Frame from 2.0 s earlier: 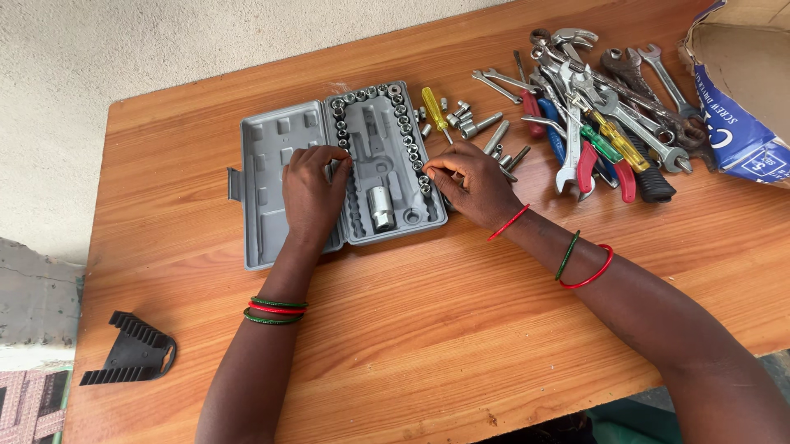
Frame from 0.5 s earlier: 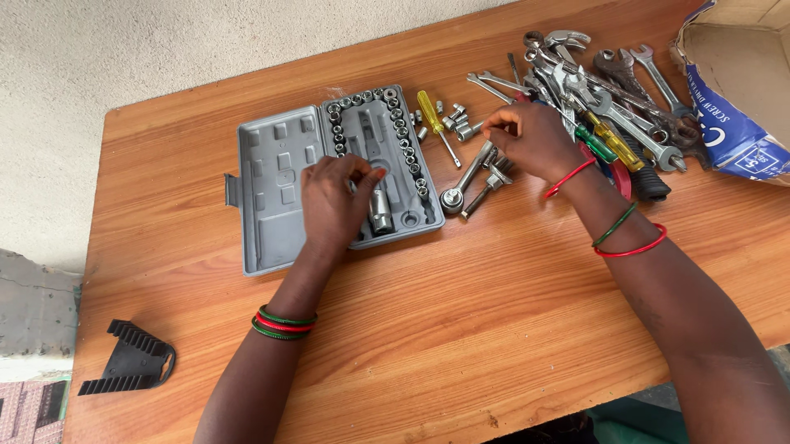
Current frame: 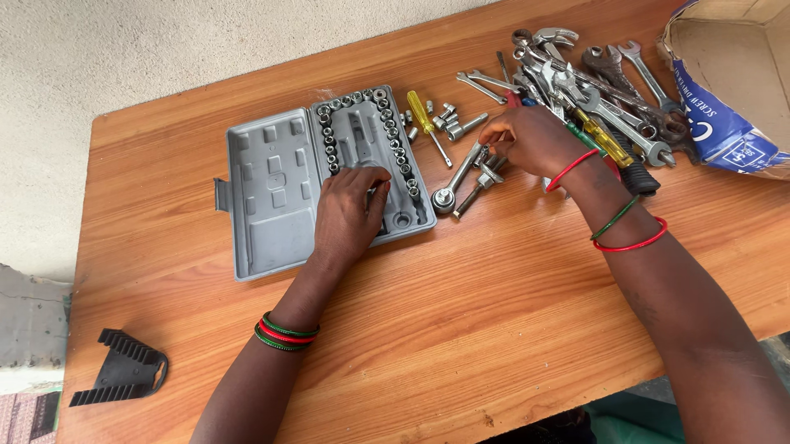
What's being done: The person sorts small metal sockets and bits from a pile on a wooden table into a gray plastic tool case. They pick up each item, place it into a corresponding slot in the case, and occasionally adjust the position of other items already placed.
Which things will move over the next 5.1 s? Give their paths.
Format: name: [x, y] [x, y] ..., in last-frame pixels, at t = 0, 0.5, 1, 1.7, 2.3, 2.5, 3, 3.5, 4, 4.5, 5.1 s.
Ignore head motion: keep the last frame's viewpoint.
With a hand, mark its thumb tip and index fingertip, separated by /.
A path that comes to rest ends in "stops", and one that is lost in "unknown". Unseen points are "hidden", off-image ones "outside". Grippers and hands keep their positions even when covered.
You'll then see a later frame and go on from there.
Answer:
small chrome socket: hidden hidden hidden hidden [424, 163] [407, 183] [400, 184] [332, 157] [337, 176] hidden hidden
left hand: [387, 185]/[386, 181] [389, 190]/[391, 183] [390, 192]/[392, 185] [381, 178]/[382, 172] [399, 191]/[391, 177] [408, 199]/[399, 179] [404, 193]/[403, 176] [333, 162]/[331, 151] [335, 180]/[338, 172] [334, 182]/[334, 171] [372, 183]/[373, 176]
right hand: [492, 148]/[483, 141] [491, 148]/[483, 142] [492, 145]/[485, 142] [492, 150]/[485, 143] [432, 164]/[424, 153] [417, 183]/[407, 172] [416, 182]/[409, 176] [416, 174]/[413, 167] [417, 174]/[415, 169] [424, 166]/[421, 159] [486, 129]/[479, 122]

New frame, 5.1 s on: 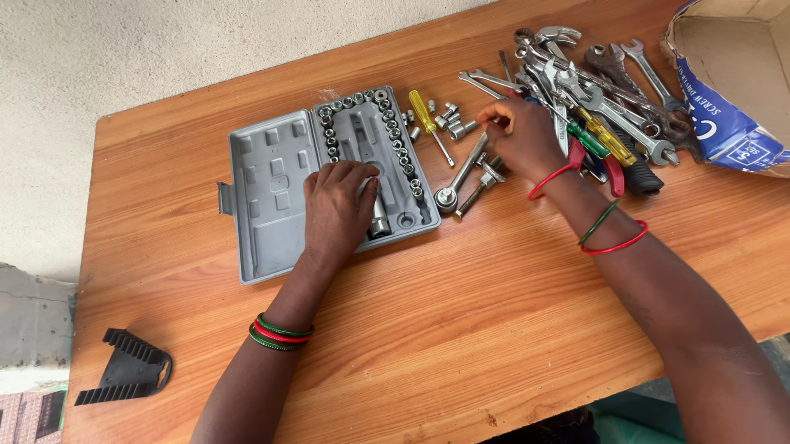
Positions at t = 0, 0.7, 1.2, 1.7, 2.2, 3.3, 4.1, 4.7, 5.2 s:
small chrome socket: hidden hidden hidden [480, 135] [423, 171] [406, 190] [411, 192] stops
left hand: [373, 182]/[374, 175] [381, 187]/[384, 183] [381, 186]/[383, 183] [380, 184]/[383, 180] [406, 195]/[401, 178] [407, 205]/[402, 188] [409, 205]/[406, 193] [415, 210]/[412, 189] [416, 208]/[411, 187]
right hand: [486, 127]/[480, 120] [475, 160]/[482, 152] [477, 162]/[482, 152] [478, 147]/[482, 129] [433, 176]/[426, 156] [417, 196]/[410, 178] stops

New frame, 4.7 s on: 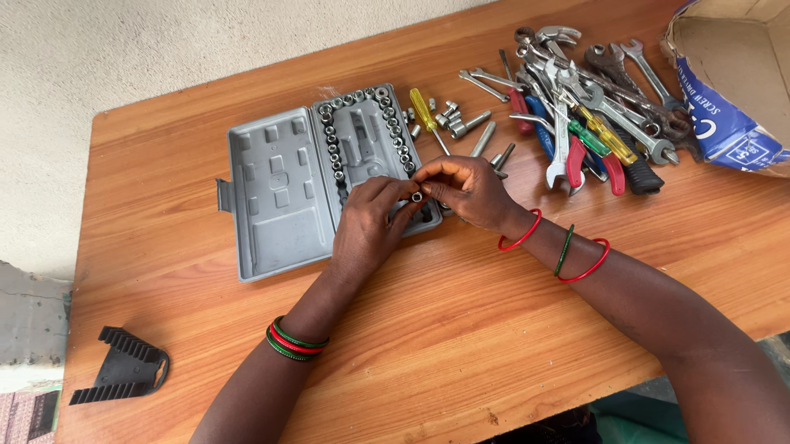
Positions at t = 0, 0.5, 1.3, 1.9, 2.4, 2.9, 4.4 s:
small chrome socket: [417, 196] [415, 194] [411, 192] [408, 194] [409, 191] [403, 186] [341, 178]
left hand: [417, 209]/[414, 188] [418, 207]/[413, 186] [408, 202]/[415, 180] [406, 202]/[412, 186] [401, 198]/[410, 182] [397, 193]/[409, 176] [337, 181]/[341, 178]

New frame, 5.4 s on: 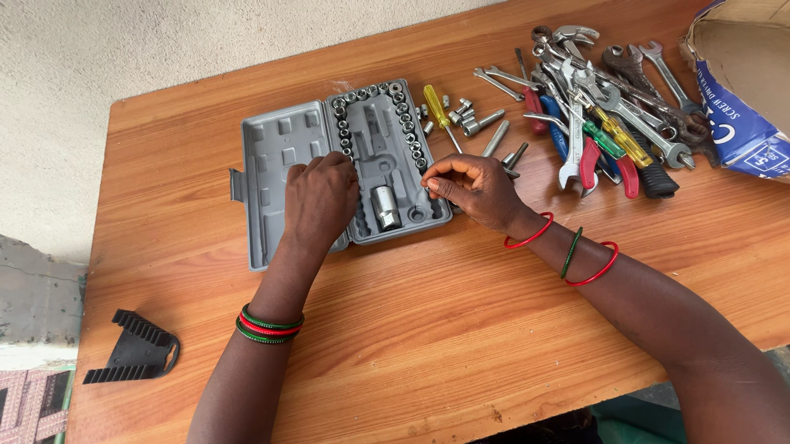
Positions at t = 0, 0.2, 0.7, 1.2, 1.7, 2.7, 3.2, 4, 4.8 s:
left hand: [347, 179]/[350, 183] [350, 179]/[353, 183] [347, 176]/[351, 178] [336, 175]/[350, 170] [335, 176]/[350, 177] [336, 181]/[350, 182] [328, 176]/[349, 161] [357, 161]/[363, 146] [353, 163]/[356, 146]
right hand: [433, 184]/[426, 182] [433, 185]/[426, 182] [433, 185]/[426, 182] [431, 185]/[424, 181] [432, 185]/[425, 181] [445, 168]/[437, 165] [447, 163]/[442, 158] [465, 159]/[425, 139] [449, 148]/[411, 136]

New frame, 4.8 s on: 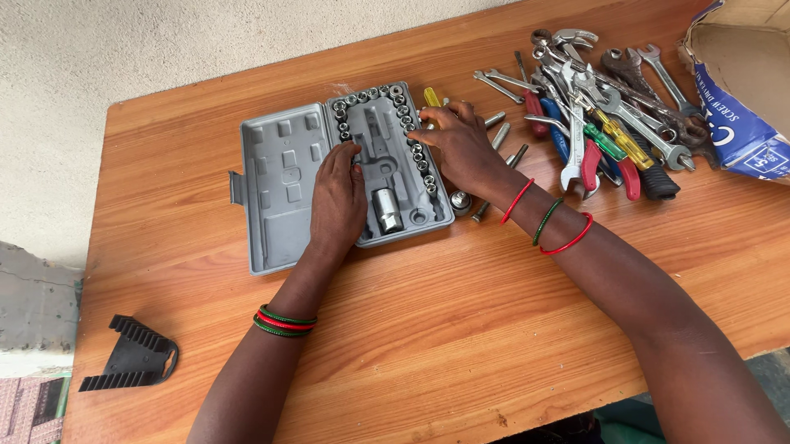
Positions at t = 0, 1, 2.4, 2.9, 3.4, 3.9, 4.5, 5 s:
left hand: [354, 166]/[357, 149] [354, 174]/[355, 148] [361, 181]/[356, 147] [361, 181]/[353, 147] [363, 177]/[336, 136] [366, 175]/[342, 147] [351, 144]/[331, 121] [353, 137]/[338, 124]
right hand: [449, 151]/[411, 139] [447, 152]/[415, 127] [444, 150]/[418, 141] [442, 154]/[419, 153] [443, 149]/[423, 147] [443, 145]/[425, 148] [468, 95]/[459, 92] [463, 113]/[456, 106]

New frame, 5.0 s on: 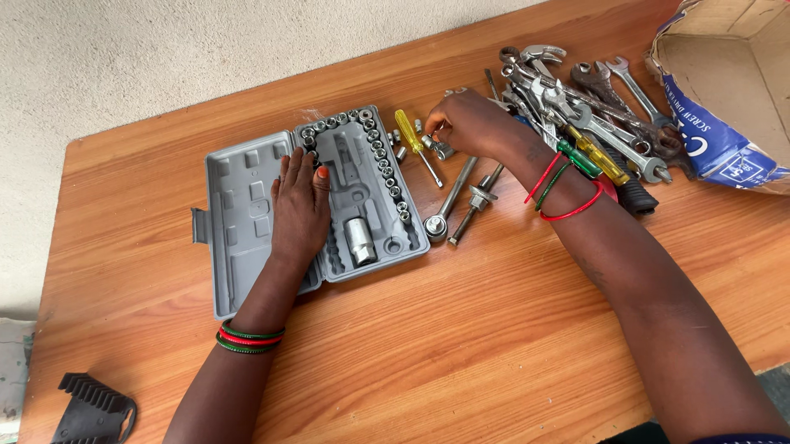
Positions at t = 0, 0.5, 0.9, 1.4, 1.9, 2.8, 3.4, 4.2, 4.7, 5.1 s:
small chrome socket: hidden hidden hidden hidden [425, 137] [409, 133] [365, 178] [323, 210] stops
left hand: [324, 170]/[309, 155] [315, 164]/[317, 154] [298, 158]/[316, 158] [302, 160]/[320, 167] [305, 159]/[322, 170] [309, 159]/[320, 166] [370, 193]/[359, 176] [327, 215]/[323, 208] [327, 224]/[322, 218] [319, 215]/[319, 209]
right hand: [439, 139]/[431, 132] [437, 143]/[427, 136] [433, 145]/[426, 140] [429, 147]/[429, 142] [423, 147]/[424, 137] [414, 137]/[410, 125] [373, 186]/[364, 165] [372, 196]/[364, 188] [372, 193]/[366, 185] [377, 181]/[373, 173]

